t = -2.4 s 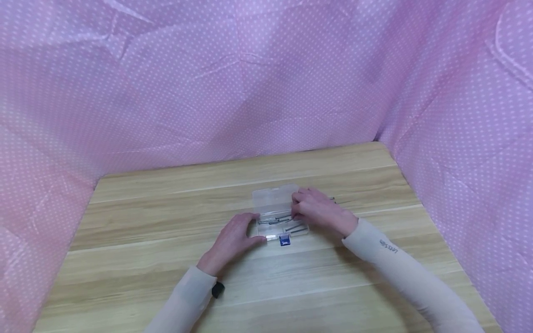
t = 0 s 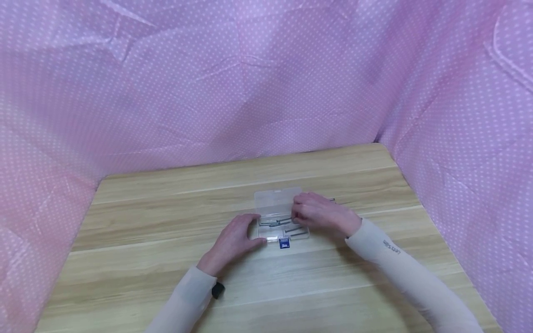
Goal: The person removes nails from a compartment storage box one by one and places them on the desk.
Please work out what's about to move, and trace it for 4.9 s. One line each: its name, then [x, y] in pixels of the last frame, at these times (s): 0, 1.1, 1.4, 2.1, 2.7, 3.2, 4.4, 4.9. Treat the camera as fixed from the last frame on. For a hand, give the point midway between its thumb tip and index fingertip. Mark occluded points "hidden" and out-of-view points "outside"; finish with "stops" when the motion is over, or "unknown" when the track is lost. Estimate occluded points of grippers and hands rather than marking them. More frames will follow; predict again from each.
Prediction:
long metal nail: [288, 220] [303, 214] [314, 215] [331, 220] [333, 221] stops
right hand: [295, 222] [307, 217] [319, 219] [334, 223] [337, 224] [339, 224] [340, 222] [335, 219]

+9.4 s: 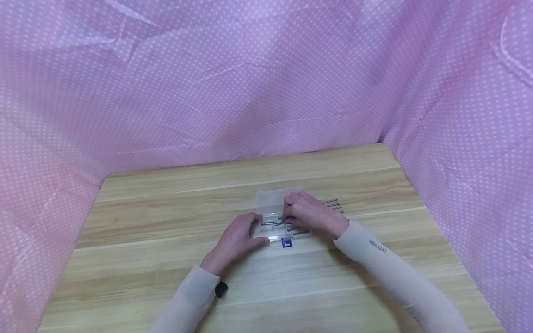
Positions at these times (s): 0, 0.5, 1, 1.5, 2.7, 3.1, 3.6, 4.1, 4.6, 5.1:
long metal nail: hidden hidden hidden hidden [284, 223] [288, 222] [294, 219] [304, 215] [314, 209] [322, 202]
right hand: [283, 224] [283, 225] [285, 225] [283, 225] [290, 225] [291, 223] [298, 222] [307, 217] [318, 210] [328, 205]

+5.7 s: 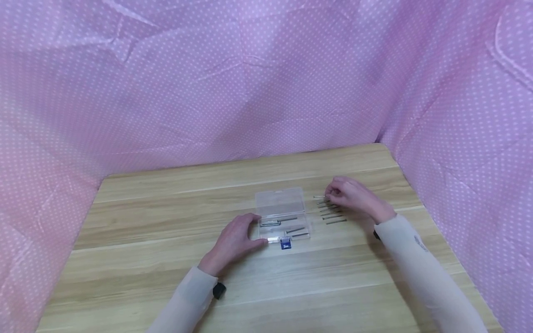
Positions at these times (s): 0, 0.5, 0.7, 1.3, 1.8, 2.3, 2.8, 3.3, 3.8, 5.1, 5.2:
right hand: [327, 198] [325, 198] [326, 196] [329, 196] [329, 196] [324, 200] [314, 221] [302, 232] [297, 234] stops

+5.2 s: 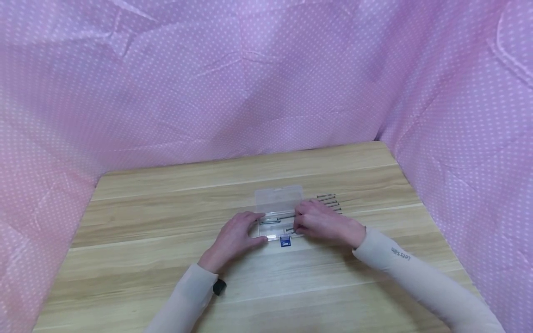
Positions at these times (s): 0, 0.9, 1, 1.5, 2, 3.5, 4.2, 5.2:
long metal nail: [299, 232] [298, 231] [298, 231] [297, 227] [303, 220] [328, 217] [335, 221] [336, 224]
right hand: [295, 234] [294, 232] [294, 232] [295, 230] [304, 224] [331, 220] [339, 224] [338, 226]

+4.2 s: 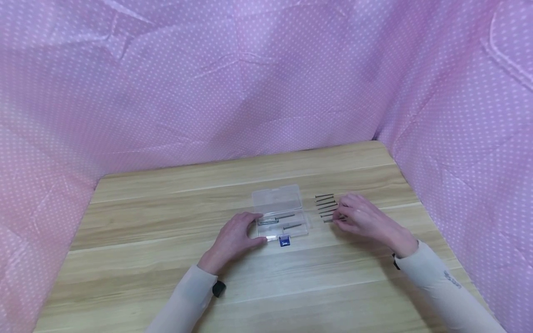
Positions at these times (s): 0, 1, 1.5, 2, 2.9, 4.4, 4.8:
right hand: [337, 224] [337, 226] [336, 226] [336, 225] [321, 223] [291, 231] [291, 232]

